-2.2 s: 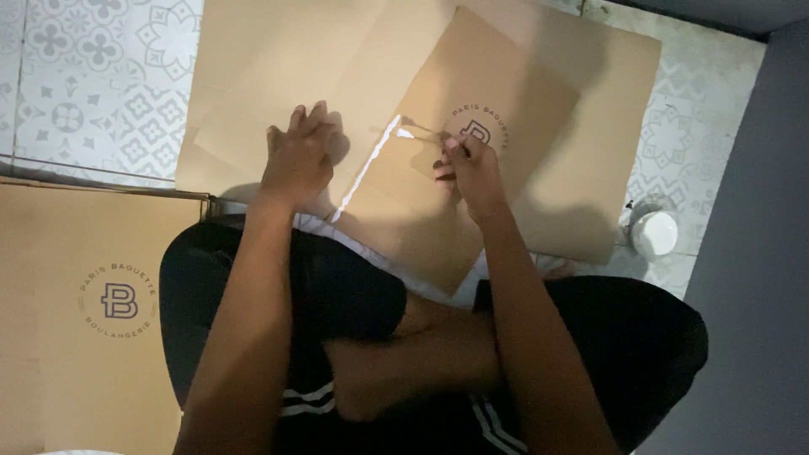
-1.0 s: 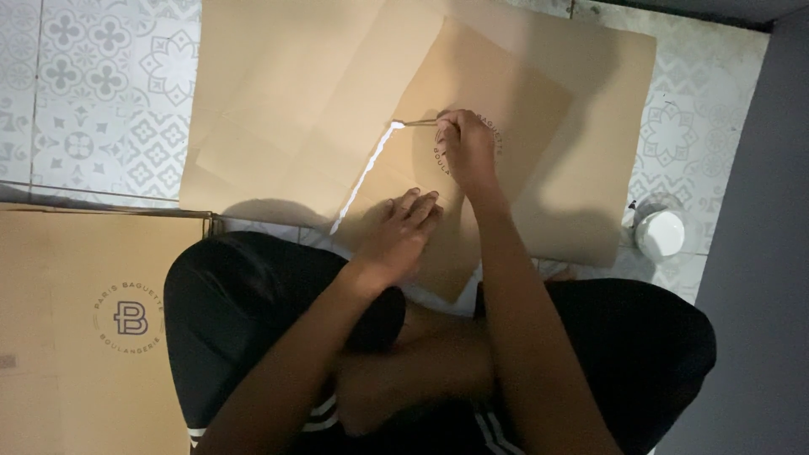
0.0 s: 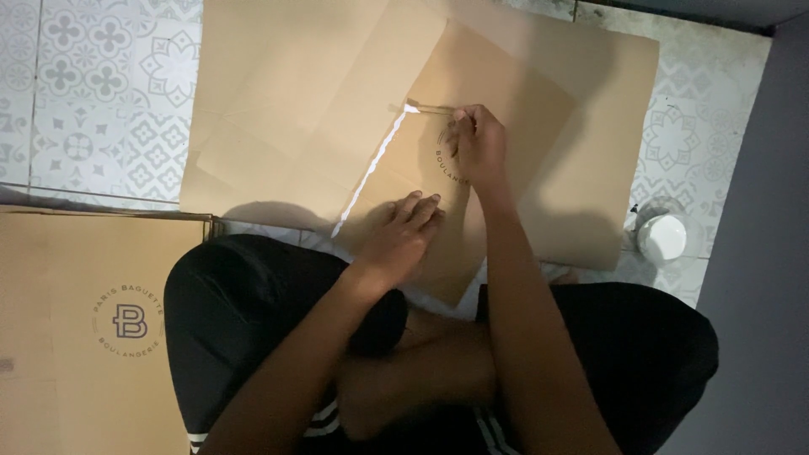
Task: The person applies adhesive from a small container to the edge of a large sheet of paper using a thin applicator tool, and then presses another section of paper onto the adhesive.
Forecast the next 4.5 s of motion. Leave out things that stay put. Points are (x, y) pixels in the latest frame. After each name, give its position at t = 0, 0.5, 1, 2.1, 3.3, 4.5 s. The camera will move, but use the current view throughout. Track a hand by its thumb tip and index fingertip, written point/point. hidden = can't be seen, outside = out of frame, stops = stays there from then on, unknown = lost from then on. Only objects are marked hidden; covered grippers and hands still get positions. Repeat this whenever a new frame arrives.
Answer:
thin glue brush: (437, 112) (433, 118) (436, 114) (441, 106) (461, 91) (451, 93)
right hand: (464, 113)/(452, 120) (455, 116)/(449, 122) (460, 112)/(451, 120) (463, 101)/(457, 108) (483, 96)/(472, 100) (474, 96)/(470, 95)

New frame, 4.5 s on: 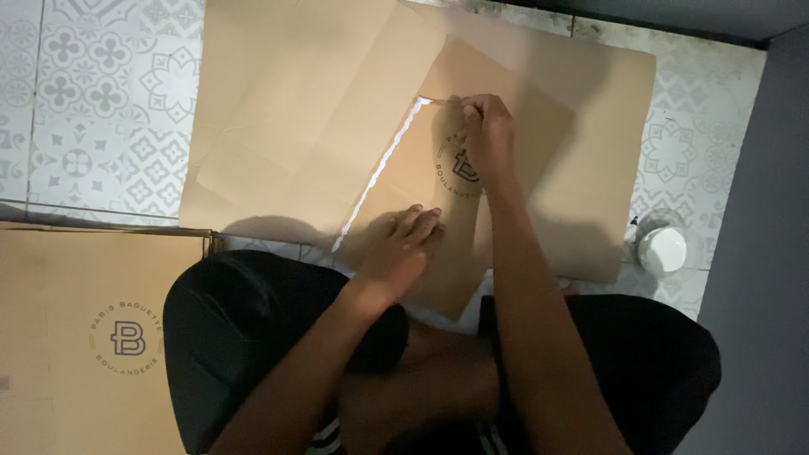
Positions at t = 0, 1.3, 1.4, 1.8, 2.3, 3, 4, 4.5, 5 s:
thin glue brush: (449, 101) (458, 85) (460, 88) (461, 91) (463, 86) (474, 77) (470, 78) (479, 70) (475, 77)
left hand: (422, 264)/(438, 230) (425, 260)/(446, 229) (425, 260)/(446, 232) (433, 261)/(445, 234) (427, 267)/(437, 244) (424, 270)/(444, 239) (424, 266)/(444, 241) stops
right hand: (471, 104)/(467, 103) (483, 86)/(477, 91) (487, 93)/(478, 93) (481, 85)/(477, 95) (485, 93)/(478, 95) (496, 78)/(489, 84) (493, 81)/(488, 82) (502, 77)/(495, 76) (501, 85)/(491, 85)

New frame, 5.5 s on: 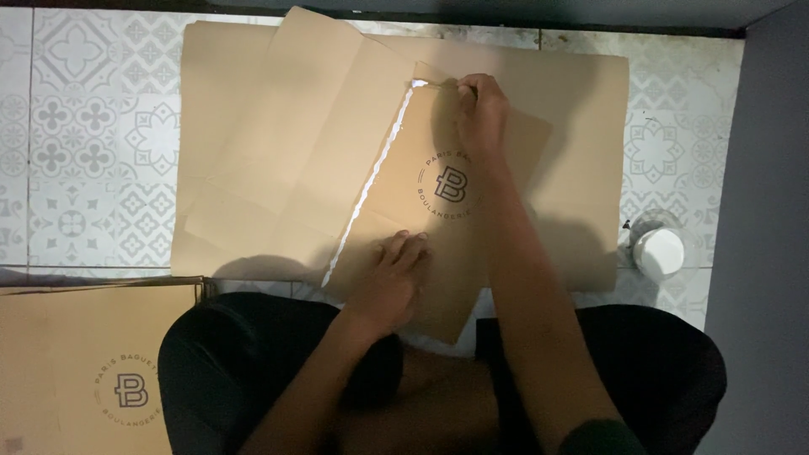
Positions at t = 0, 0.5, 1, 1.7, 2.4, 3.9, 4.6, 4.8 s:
thin glue brush: (444, 85) (445, 81) (441, 90) (447, 82) (450, 80) (431, 111) (421, 122) (424, 120)
right hand: (468, 89)/(461, 87) (466, 86)/(459, 90) (467, 87)/(462, 104) (464, 84)/(463, 88) (463, 84)/(466, 88) (456, 110)/(449, 111) (445, 126)/(441, 122) (445, 125)/(442, 121)

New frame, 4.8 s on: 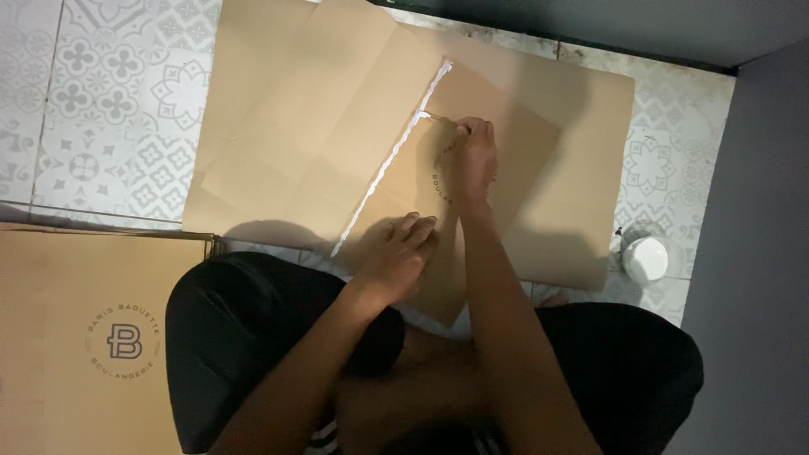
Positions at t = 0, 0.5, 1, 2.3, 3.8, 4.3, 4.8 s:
thin glue brush: (446, 121) (443, 126) (454, 129) (408, 153) (401, 154) (396, 164) (389, 171)
brown paper bag sheet with logo: (392, 164) (391, 164) (393, 162) (388, 126) stops
left hand: (415, 271)/(434, 239) (422, 269)/(436, 238) (420, 267)/(437, 237) (232, 176)/(223, 160) (224, 153)/(220, 147) (227, 152)/(222, 146) (224, 152)/(228, 153)
right hand: (466, 129)/(464, 125) (462, 131)/(462, 128) (476, 133)/(467, 134) (428, 152)/(426, 153) (424, 158)/(417, 162) (417, 164)/(414, 167) (413, 170)/(407, 171)

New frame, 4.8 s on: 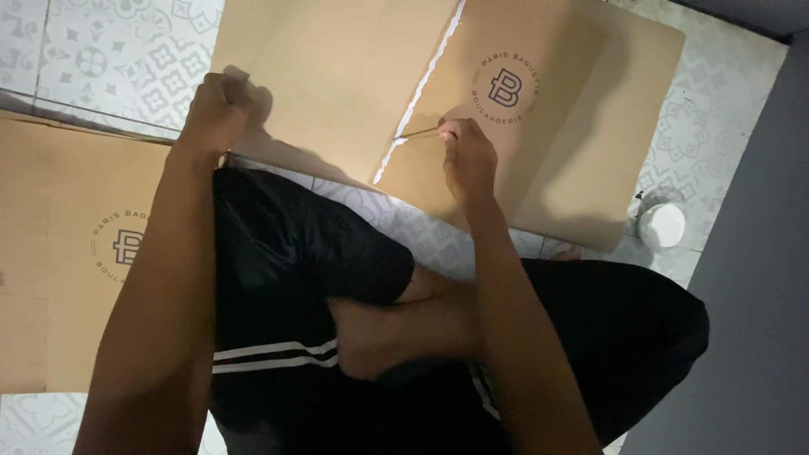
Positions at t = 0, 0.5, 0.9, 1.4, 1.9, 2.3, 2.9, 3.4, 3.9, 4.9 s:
thin glue brush: (423, 133) (419, 145) (422, 141) (448, 104) (450, 109) (451, 104) (454, 100) (466, 83) (464, 87) (492, 111)
brown paper bag sheet with logo: (422, 77) (423, 78) (426, 77) (435, 80) (435, 81) (437, 79) (437, 82) (439, 84) (442, 86) (440, 93)
left hand: (249, 91)/(252, 93) (256, 91)/(245, 82) (253, 88)/(251, 86) (258, 99)/(249, 92) (257, 101)/(243, 87) (262, 106)/(244, 86) (262, 106)/(248, 92) (258, 110)/(254, 105) (273, 111)/(254, 96) (263, 126)/(246, 106)
right hand: (451, 134)/(441, 134) (443, 139)/(436, 141) (446, 137)/(437, 138) (469, 104)/(470, 109) (471, 105)/(469, 109) (473, 98)/(469, 104) (481, 98)/(474, 102) (491, 92)/(486, 95) (491, 94)/(486, 92) (510, 128)/(505, 131)

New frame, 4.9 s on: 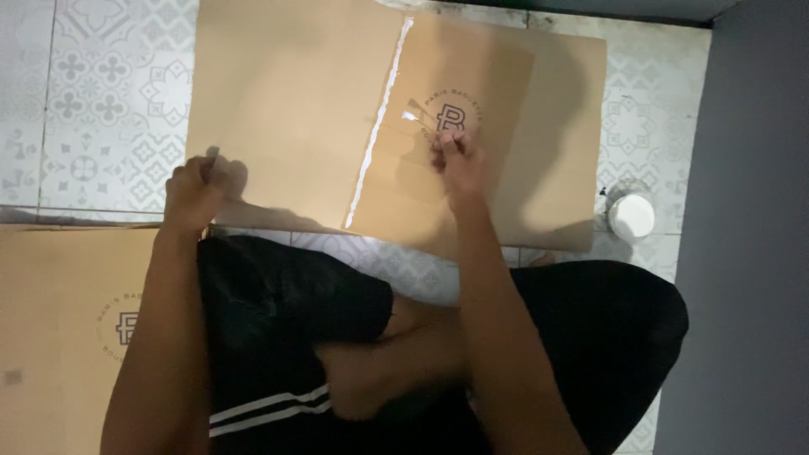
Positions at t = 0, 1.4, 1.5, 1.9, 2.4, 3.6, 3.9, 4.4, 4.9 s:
thin glue brush: (430, 126) (627, 221) stops
brown paper bag sheet with logo: (379, 120) (329, 109) (335, 107) (360, 101) (368, 106) (384, 129) (386, 138) stops
left hand: (225, 177)/(212, 163) (147, 153)/(144, 150) (156, 166)/(150, 155) (188, 160)/(194, 140) (222, 126)/(228, 107) (269, 87)/(280, 70) (284, 96)/(294, 72) (277, 106)/(287, 95) (323, 136)/(296, 110)
right hand: (445, 137)/(441, 140) (681, 276)/(679, 282) (681, 270)/(682, 266) (447, 181)/(447, 144) (412, 194)/(430, 169) (382, 219)/(400, 179) (386, 218)/(389, 209) (513, 113)/(489, 55) (473, 108)/(466, 99)

